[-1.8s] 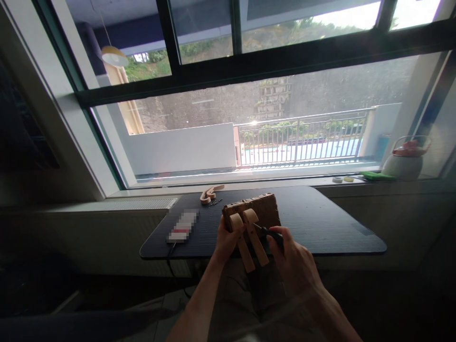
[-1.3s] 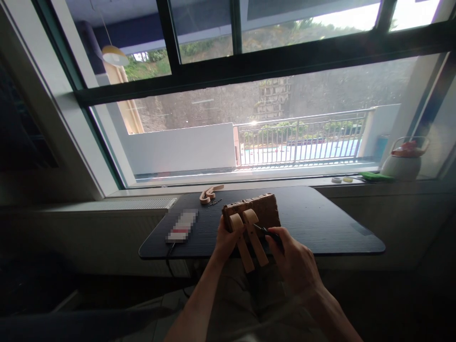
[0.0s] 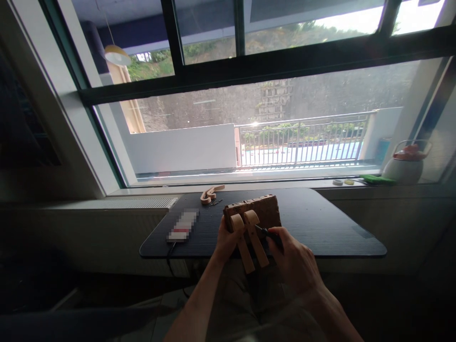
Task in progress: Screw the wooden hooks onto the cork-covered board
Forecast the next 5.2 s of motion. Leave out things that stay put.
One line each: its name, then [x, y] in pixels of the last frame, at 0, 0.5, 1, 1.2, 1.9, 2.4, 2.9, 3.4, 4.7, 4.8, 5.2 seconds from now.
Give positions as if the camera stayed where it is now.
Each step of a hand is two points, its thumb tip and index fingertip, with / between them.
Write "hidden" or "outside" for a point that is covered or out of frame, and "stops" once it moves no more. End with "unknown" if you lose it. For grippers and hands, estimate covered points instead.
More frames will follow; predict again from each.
black-handled screwdriver: [269, 235] [270, 235] [269, 236] [269, 236] [263, 232] [264, 230] stops
right hand: [271, 239]/[270, 233] [272, 240]/[270, 232] [273, 244]/[269, 235] [272, 243]/[269, 233] [266, 238]/[264, 230] [267, 237]/[265, 228] stops

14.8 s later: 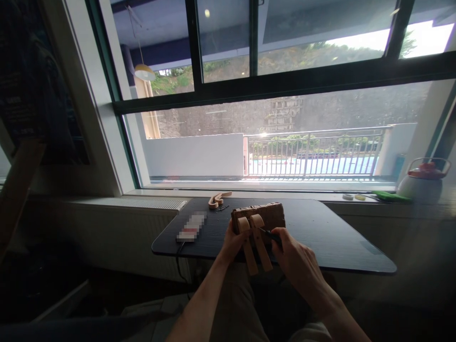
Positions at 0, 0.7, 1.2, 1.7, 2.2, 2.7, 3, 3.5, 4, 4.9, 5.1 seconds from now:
right hand: [275, 241]/[272, 235] [276, 242]/[273, 236] [274, 242]/[273, 236] [274, 240]/[274, 237] [276, 242]/[269, 235] [272, 239]/[270, 235] [272, 243]/[267, 242] [268, 239]/[267, 237] [269, 240]/[268, 238] [271, 236]/[271, 236] [272, 240]/[271, 241]

